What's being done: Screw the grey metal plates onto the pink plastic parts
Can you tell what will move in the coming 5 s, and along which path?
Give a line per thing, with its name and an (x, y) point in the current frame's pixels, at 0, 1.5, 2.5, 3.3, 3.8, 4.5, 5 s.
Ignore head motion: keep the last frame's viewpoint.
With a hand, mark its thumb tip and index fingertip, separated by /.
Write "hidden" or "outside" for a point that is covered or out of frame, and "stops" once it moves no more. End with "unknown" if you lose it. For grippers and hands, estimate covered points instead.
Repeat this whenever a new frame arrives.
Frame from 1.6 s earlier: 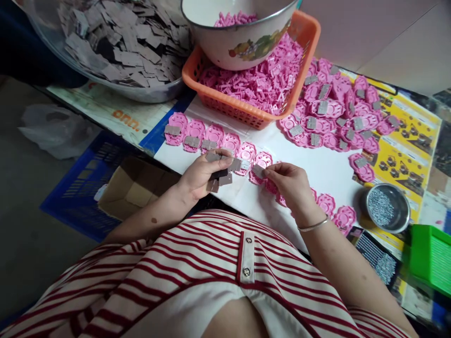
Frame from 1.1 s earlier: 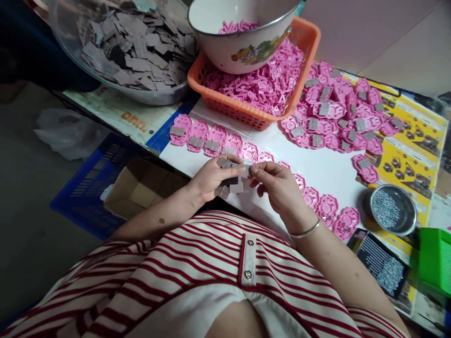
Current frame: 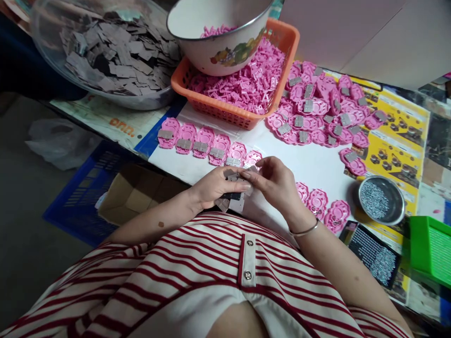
bunch of grey metal plates: (233, 186) (231, 186) (236, 189) (232, 181) (242, 198) (241, 200) (249, 196)
grey metal plate: (250, 172) hidden (265, 186) stops
grey metal plate: hidden (252, 176) (277, 194) (277, 194) (277, 194) (277, 194) hidden
grey metal plate: hidden hidden hidden (260, 188) (263, 186) (297, 204) hidden
left hand: (252, 186)/(252, 176) (251, 174)/(245, 170) (255, 179)/(246, 174) (252, 168)/(242, 165) (266, 192)/(259, 190) (267, 200)/(257, 193) (269, 189)/(262, 185)
right hand: (242, 170)/(254, 166) (262, 185)/(255, 179) (286, 183)/(286, 181) (256, 185)/(259, 198) (274, 195)/(268, 188) (302, 198)/(300, 199) (282, 207)/(276, 195)

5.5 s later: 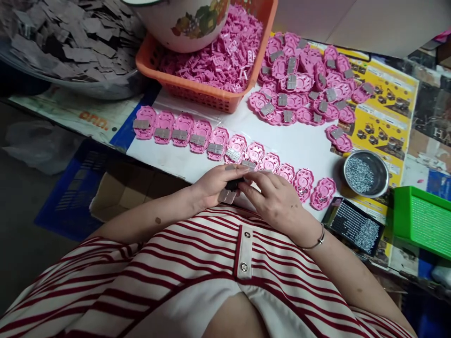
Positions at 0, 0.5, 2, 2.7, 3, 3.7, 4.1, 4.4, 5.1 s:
bunch of grey metal plates: (231, 190) (229, 192) (241, 204) (240, 182) (241, 180) (234, 189) (246, 169) (243, 171) (238, 170)
dark metal plate: hidden hidden (273, 180) (267, 182) (269, 175) (301, 197) (301, 199) stops
left hand: (251, 168)/(249, 172) (245, 159)/(250, 174) (264, 202)/(254, 206) (260, 177)/(253, 183) (262, 174)/(255, 178) (252, 180)/(251, 182) (255, 144)/(261, 154) (252, 144)/(256, 156) (241, 152)/(251, 158)
right hand: (246, 192)/(242, 184) (243, 198)/(240, 183) (278, 183)/(272, 178) (276, 183)/(273, 177) (268, 176)/(260, 183) (304, 191)/(297, 187) (286, 183)/(283, 167) (245, 187)/(248, 165) (254, 194)/(245, 189)

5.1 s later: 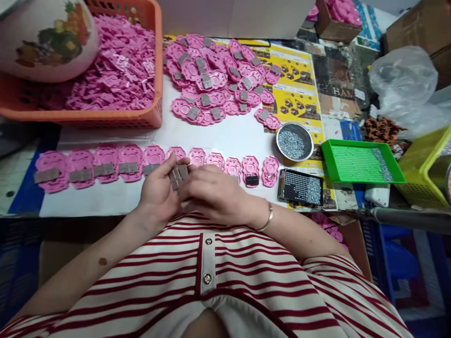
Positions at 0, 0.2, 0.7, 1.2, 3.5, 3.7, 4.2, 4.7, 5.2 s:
bunch of grey metal plates: (179, 177) (176, 185) (178, 186) (142, 176) hidden hidden hidden hidden hidden
grey electric screwdriver: (409, 218) (409, 218) (409, 218) (409, 218) (409, 218) (409, 218) outside (441, 237) (391, 214)
left hand: (177, 157)/(184, 161) (179, 164)/(187, 167) (180, 169)/(188, 170) (99, 142)/(148, 151) (221, 195)/(228, 176) (254, 192)/(260, 173) (267, 191)/(268, 178) (260, 198)/(265, 185) (266, 194)/(266, 189)
right hand: (188, 197)/(182, 194) (267, 161)/(255, 154) (273, 169)/(268, 164) (278, 178)/(274, 169) unknown

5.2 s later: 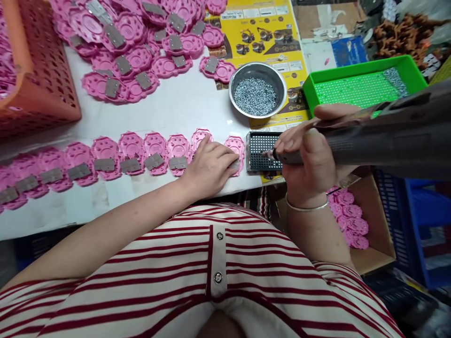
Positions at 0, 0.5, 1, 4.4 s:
grey electric screwdriver: (366, 143) (366, 136) (367, 134) (336, 133)
right hand: (299, 138)/(311, 107) (295, 133)/(308, 107) (297, 136)/(306, 112) (281, 133)/(287, 103)

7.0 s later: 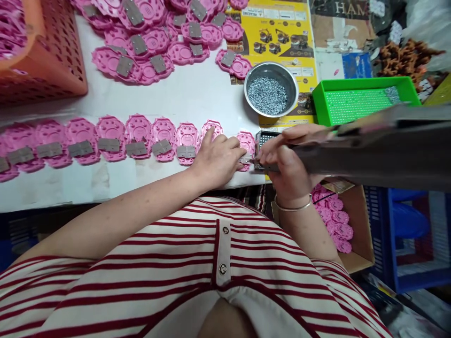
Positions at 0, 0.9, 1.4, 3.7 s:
grey electric screwdriver: (359, 155) (376, 145) hidden (349, 144)
left hand: (240, 160)/(242, 155) (242, 163)/(240, 155) (242, 164)/(240, 155) (234, 158)/(234, 161)
right hand: (278, 154)/(279, 130) (319, 134)/(327, 119) unknown

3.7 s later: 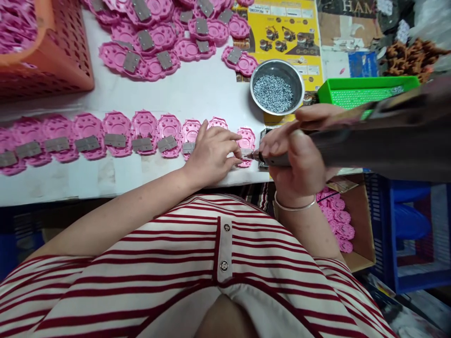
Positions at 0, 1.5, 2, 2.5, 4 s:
grey electric screwdriver: (359, 141) (350, 122) (351, 110) hidden (389, 183)
left hand: (239, 156)/(238, 159) (245, 161)/(244, 148) (243, 158)/(245, 144) (245, 166)/(243, 150) (237, 156)/(244, 145)
right hand: (284, 137)/(286, 110) (262, 122)/(271, 105) (243, 125)/(243, 110) unknown

